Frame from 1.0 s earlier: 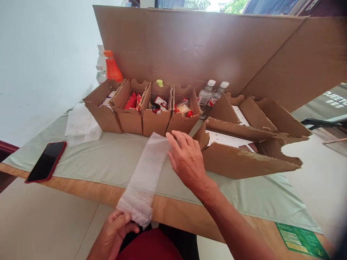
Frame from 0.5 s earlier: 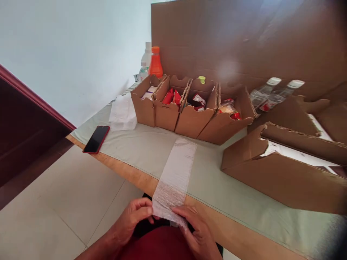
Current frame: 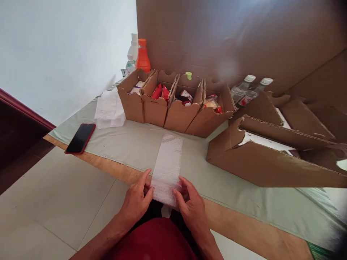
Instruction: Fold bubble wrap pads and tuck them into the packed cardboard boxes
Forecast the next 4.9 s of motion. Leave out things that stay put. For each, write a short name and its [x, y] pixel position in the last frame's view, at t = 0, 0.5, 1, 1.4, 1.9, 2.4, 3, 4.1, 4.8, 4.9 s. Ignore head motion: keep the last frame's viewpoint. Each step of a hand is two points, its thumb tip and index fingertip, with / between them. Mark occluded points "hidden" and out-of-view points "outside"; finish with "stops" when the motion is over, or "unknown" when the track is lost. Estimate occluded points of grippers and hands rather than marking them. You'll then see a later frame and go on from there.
folded bubble wrap strip: [167, 170] [168, 169] [169, 168] [169, 168] [169, 171] [162, 186] [189, 207] [340, 162] [319, 165] [312, 167]
left hand: [152, 188]/[151, 170] [154, 193]/[154, 177] [155, 185]/[159, 176] [156, 180]/[160, 171] [159, 177]/[164, 169] [161, 188]/[163, 179] [191, 217]/[195, 196] [257, 157]/[263, 158] [256, 157]/[267, 158] [255, 158]/[268, 157]
right hand: [178, 189]/[178, 180] [175, 199]/[167, 197] [173, 198]/[167, 193] [176, 191]/[172, 181] [176, 191]/[173, 181] [172, 190]/[166, 183] [198, 217]/[202, 208] outside [329, 169]/[320, 162] [324, 168]/[313, 166]

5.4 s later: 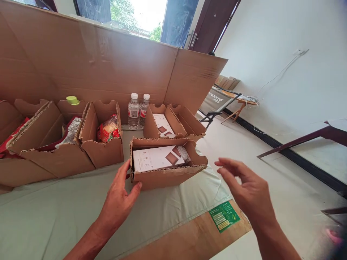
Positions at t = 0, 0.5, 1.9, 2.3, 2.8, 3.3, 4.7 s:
folded bubble wrap strip: [184, 153] [171, 169] [185, 189] [180, 192] [174, 185] [161, 183] hidden
cardboard box with white carton: [164, 165] [140, 186] [158, 203] [161, 187] [157, 176] [148, 167] [132, 130]
left hand: [138, 179]/[131, 160] [106, 206]/[102, 187] [116, 207]/[120, 178] [124, 194]/[116, 173] [160, 226]/[143, 186] [143, 209]/[132, 177] [101, 241]/[110, 231]
right hand: [217, 163]/[215, 157] [174, 196]/[174, 181] [178, 221]/[183, 202] [187, 209]/[188, 185] [173, 200]/[173, 187] [158, 198]/[163, 188] [118, 155]/[114, 138]

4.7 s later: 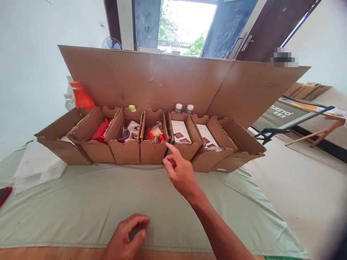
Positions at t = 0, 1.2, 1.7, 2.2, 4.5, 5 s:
cardboard box with rice cracker bag: [155, 138] [187, 201] [187, 200] [186, 162] stops
clear bubble wrap sheet: hidden hidden hidden hidden [35, 153] [43, 150]
left hand: [145, 231]/[151, 226] [118, 220]/[122, 206] [145, 217]/[147, 191] [157, 144]/[160, 148] [40, 162]/[37, 160] [31, 147]/[26, 147]
right hand: [167, 159]/[165, 145] [248, 246]/[237, 227] [208, 250]/[215, 225] [266, 173]/[258, 170] unknown

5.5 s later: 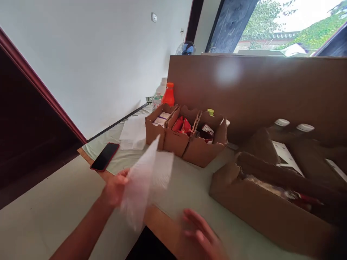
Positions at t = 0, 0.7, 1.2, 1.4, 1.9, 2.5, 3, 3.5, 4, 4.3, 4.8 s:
clear bubble wrap sheet: [145, 181] [202, 241] [190, 233] [181, 233] [185, 231] [191, 240] [207, 246] [204, 251] [202, 236] [204, 243] [196, 236]
left hand: [131, 178]/[136, 177] [184, 229]/[179, 200] [174, 212]/[167, 197] [160, 204]/[155, 185] [146, 257]/[171, 252] outside/[179, 242] [167, 213]/[179, 228] [167, 222]/[170, 225] [166, 207]/[165, 198] [165, 206]/[163, 209] [178, 197]/[189, 192]

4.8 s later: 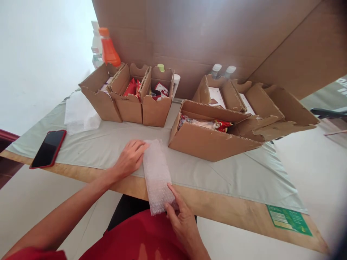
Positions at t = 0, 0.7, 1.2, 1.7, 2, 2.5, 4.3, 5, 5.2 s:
clear bubble wrap sheet: [157, 177] [156, 170] [156, 167] [157, 170] [158, 168] [159, 173] hidden [230, 144] [230, 147]
left hand: [141, 156]/[150, 148] [146, 183]/[150, 173] [146, 176]/[145, 159] [145, 187]/[152, 183] [147, 174]/[152, 170] [151, 170]/[153, 166] [184, 141]/[197, 142] [178, 142]/[174, 118] [185, 143]/[176, 124]
right hand: [167, 203]/[164, 185] [172, 196]/[174, 181] [165, 200]/[153, 190] [160, 183]/[154, 183] [163, 186]/[156, 181] [164, 181]/[159, 176] unknown

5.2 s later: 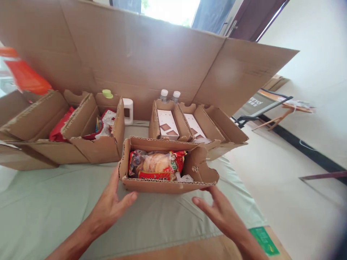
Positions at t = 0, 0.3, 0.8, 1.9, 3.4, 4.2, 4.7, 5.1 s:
cardboard box with rice cracker bag: [165, 168] [153, 176] [99, 167] [79, 179] [143, 168] [133, 129] stops
clear bubble wrap sheet: [185, 178] [180, 188] hidden hidden [139, 189] hidden hidden hidden
left hand: [134, 187]/[125, 159] [116, 194]/[114, 168] unknown
right hand: [197, 192]/[198, 181] [179, 198]/[180, 194] unknown

